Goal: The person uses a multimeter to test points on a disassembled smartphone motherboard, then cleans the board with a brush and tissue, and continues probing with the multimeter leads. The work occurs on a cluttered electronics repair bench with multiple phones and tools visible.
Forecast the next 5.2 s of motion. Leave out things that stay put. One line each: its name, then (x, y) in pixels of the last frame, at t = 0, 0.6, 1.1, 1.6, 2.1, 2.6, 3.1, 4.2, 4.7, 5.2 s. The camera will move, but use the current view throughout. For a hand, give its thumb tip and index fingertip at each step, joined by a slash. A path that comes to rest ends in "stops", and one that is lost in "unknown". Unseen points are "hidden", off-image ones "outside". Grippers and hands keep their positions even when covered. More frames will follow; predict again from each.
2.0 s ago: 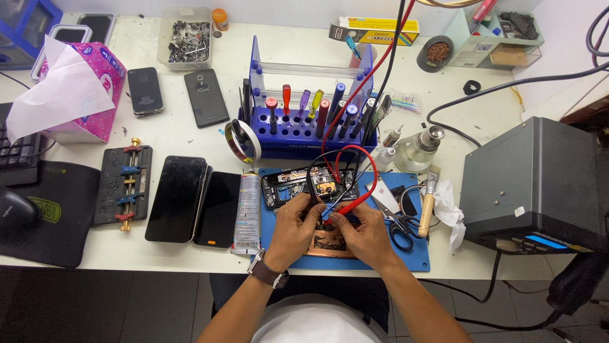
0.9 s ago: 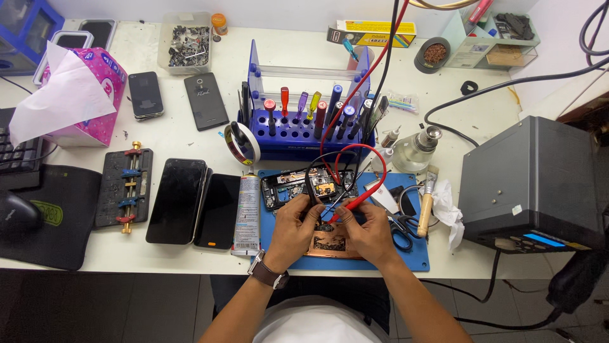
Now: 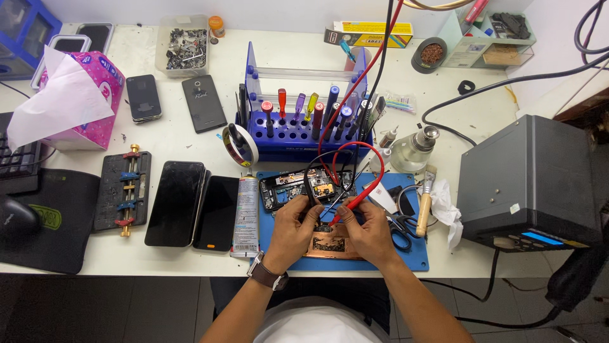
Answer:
right hand: (339, 206)/(338, 211) (346, 198)/(347, 201) (339, 202)/(339, 200) (335, 210)/(335, 209) (333, 212)/(332, 212) stops

